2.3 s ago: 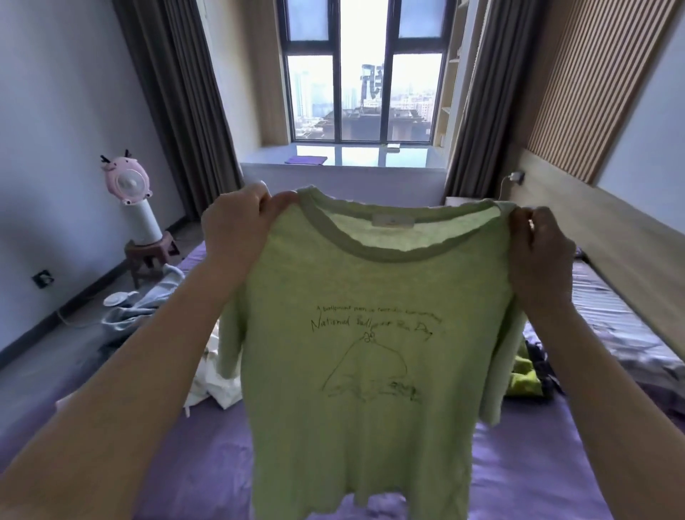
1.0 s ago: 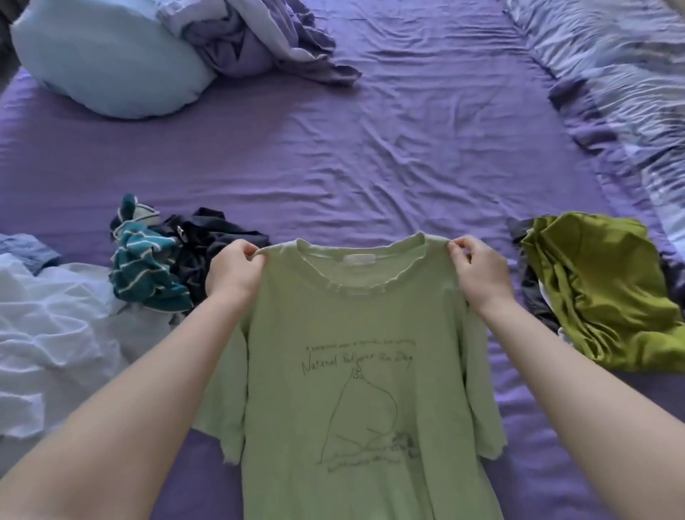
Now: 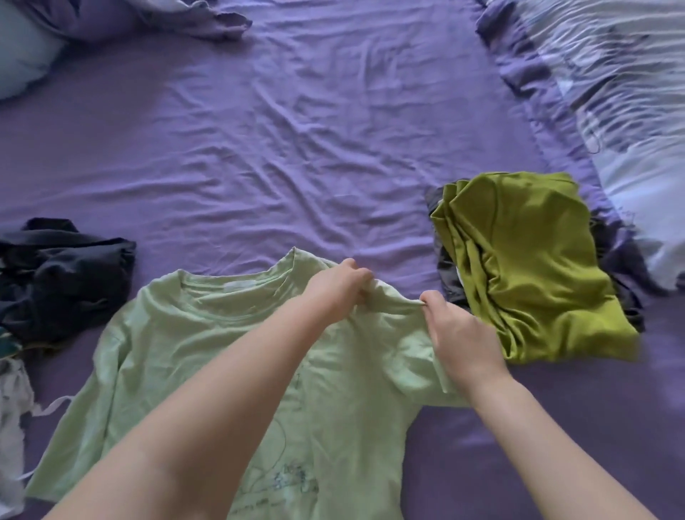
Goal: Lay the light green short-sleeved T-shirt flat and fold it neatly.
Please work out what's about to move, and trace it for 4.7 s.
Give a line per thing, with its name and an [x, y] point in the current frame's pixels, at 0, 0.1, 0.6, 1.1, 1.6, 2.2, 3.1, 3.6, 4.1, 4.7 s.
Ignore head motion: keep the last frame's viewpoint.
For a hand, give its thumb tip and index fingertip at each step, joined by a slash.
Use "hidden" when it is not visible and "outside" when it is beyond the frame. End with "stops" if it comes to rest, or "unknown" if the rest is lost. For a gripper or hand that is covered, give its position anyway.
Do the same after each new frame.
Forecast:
light green T-shirt: [262, 445] [269, 443] [251, 436] [250, 456] [264, 472] [240, 456] [154, 481] [240, 493] [243, 516] outside
left hand: [354, 293]/[370, 273] [364, 276]/[362, 267] [408, 355]/[411, 320] [407, 379]/[398, 330] [224, 455]/[214, 406] [74, 432]/[65, 426] outside outside/[47, 500] outside outside
right hand: [426, 306]/[424, 298] [430, 295]/[430, 294] [465, 364]/[460, 349] [487, 343]/[470, 329] [295, 425]/[276, 390] [94, 376]/[98, 359] [67, 419]/[82, 366] [115, 516]/[116, 455] outside outside

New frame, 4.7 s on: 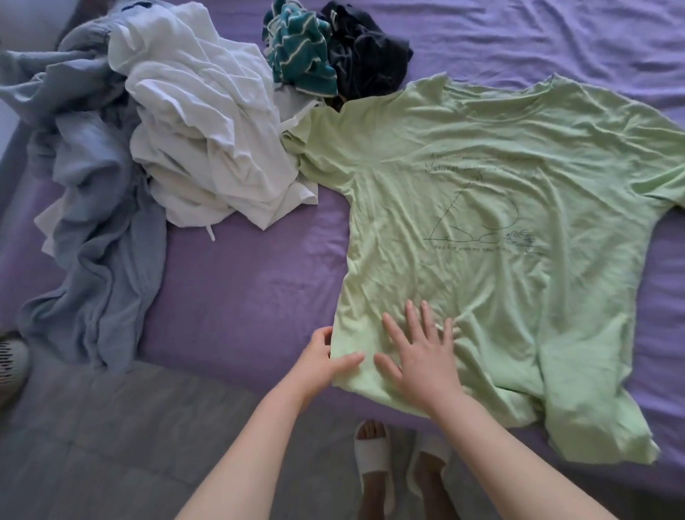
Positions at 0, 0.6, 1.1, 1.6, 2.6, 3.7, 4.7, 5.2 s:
light green T-shirt: [492, 244] [490, 256] [482, 256] [509, 265] [500, 266] [500, 263] [507, 264] [504, 270]
left hand: [363, 353]/[345, 332] [332, 370]/[313, 362] [495, 387]/[497, 372] [579, 404]/[572, 375] [508, 411]/[507, 389] [467, 376]/[466, 374] [437, 411]/[451, 404] [390, 395]/[408, 379]
right hand: [376, 350]/[386, 309] [417, 392]/[418, 354] [600, 403]/[640, 402] outside outside [530, 389]/[538, 361] [525, 435]/[513, 404] [491, 444]/[468, 415]

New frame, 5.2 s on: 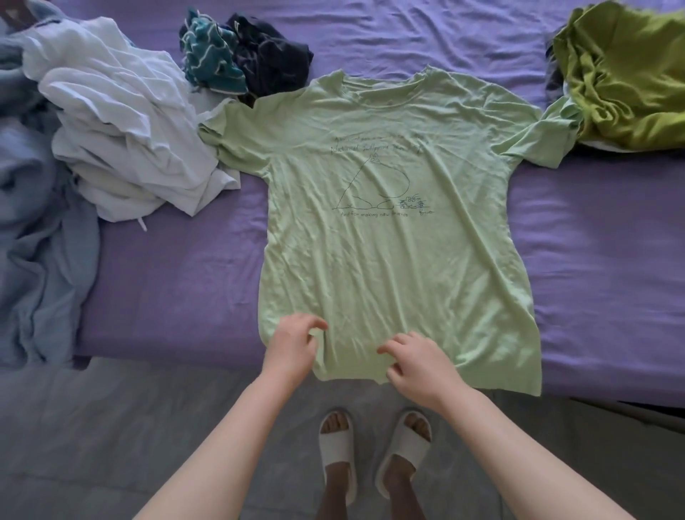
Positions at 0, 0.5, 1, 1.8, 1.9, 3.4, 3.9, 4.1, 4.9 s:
light green T-shirt: [391, 220] [387, 219] [386, 223] [388, 222] [390, 219] [414, 162] [432, 131] [429, 133] [391, 168]
left hand: [306, 336]/[323, 323] [286, 335]/[276, 337] [251, 342]/[236, 348] [446, 357]/[466, 351] [463, 354]/[474, 351] [492, 114]/[512, 96] [525, 63]/[521, 68] [522, 78]/[517, 82] [473, 104]/[470, 104]
right hand: [391, 363]/[376, 346] [335, 365]/[318, 324] [318, 399]/[289, 366] [544, 372]/[534, 332] [558, 382]/[543, 351] [562, 100]/[556, 93] [599, 84]/[591, 77] [609, 81]/[594, 63] [474, 168]/[478, 130]

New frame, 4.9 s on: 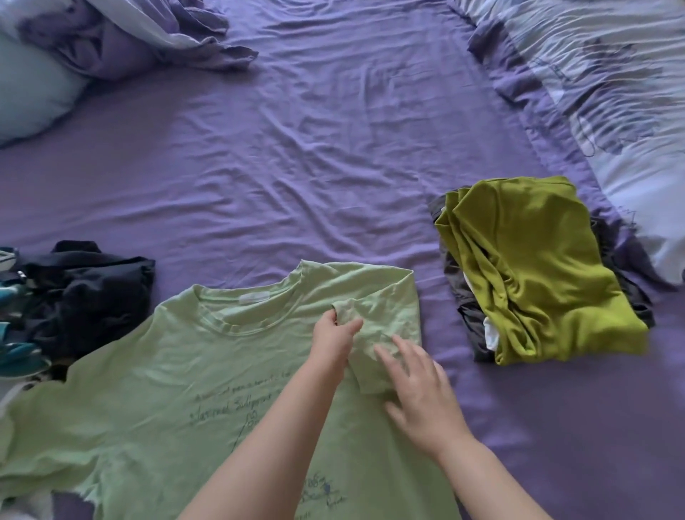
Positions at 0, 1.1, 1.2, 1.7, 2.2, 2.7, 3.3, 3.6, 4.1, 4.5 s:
light green T-shirt: [268, 461] [262, 506] [266, 504] [249, 491] [206, 482] [150, 500] [187, 489] [226, 478] [256, 490] outside
left hand: [362, 318]/[359, 313] [357, 399]/[326, 353] [323, 404]/[302, 367] [5, 492]/outside [13, 484]/outside [18, 485]/[17, 450] outside/[89, 452] [114, 510]/[157, 462] [148, 461]/[154, 415] outside/[212, 516]
right hand: [385, 412]/[377, 351] [384, 416]/[364, 365] [371, 415]/[361, 361] [138, 482]/[129, 428] [103, 477]/[98, 432] outside/[25, 419] [107, 355]/[108, 365] [150, 345]/[155, 344] [175, 443]/[164, 408] outside/[235, 492]

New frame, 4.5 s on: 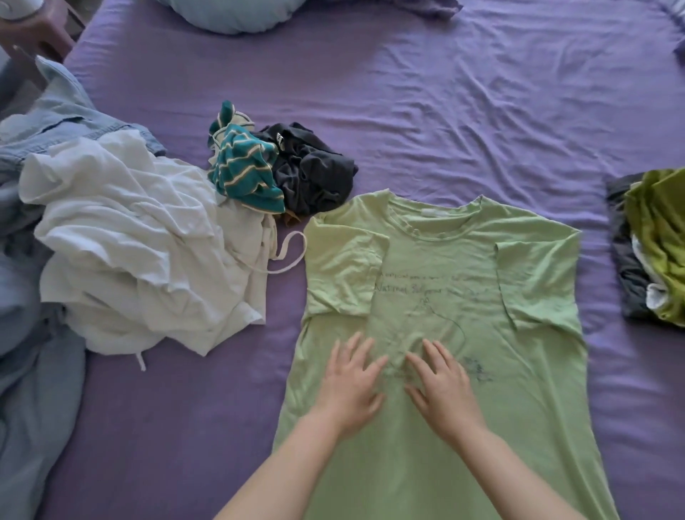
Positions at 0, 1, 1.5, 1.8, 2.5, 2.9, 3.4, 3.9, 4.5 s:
light green T-shirt: [439, 375] [439, 405] [445, 416] [452, 410] [472, 352] [451, 301] [444, 281] [444, 284] [442, 271]
left hand: [384, 394]/[388, 353] outside outside outside/[432, 503] [426, 373]/[448, 332] [416, 262]/[413, 266] [404, 211]/[397, 214] [431, 244]/[440, 233] [526, 243]/[514, 208]
right hand: [403, 379]/[405, 344] outside outside outside/[491, 509] [516, 377]/[530, 363] [489, 297]/[486, 269] [494, 223]/[492, 220] [487, 236]/[496, 220] [584, 236]/[570, 236]

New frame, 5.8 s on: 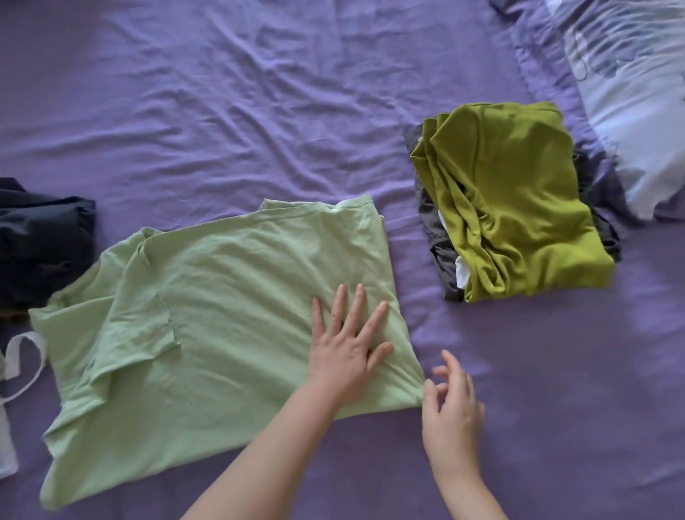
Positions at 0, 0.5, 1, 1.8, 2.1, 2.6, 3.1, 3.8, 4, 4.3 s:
light green T-shirt: [236, 338] [236, 338] [200, 336] [162, 342] [153, 346] [175, 346] [271, 319] [315, 310] [316, 310] [316, 348]
left hand: [386, 343]/[376, 309] [234, 381]/[226, 354] [72, 358]/[46, 318] [72, 405]/[30, 382] [74, 418]/[55, 439] [94, 423]/[72, 395] [332, 377]/[338, 329] [281, 377]/[241, 358] [275, 381]/[254, 387] [260, 438]/[258, 440]
right hand: [429, 384]/[441, 354] [279, 376]/[263, 349] [100, 352]/[64, 320] [42, 328]/[68, 294] [52, 314]/[76, 289] [100, 286]/[96, 266] [316, 225]/[292, 178] [382, 346]/[412, 310] [399, 361]/[407, 378] [403, 410]/[404, 406]

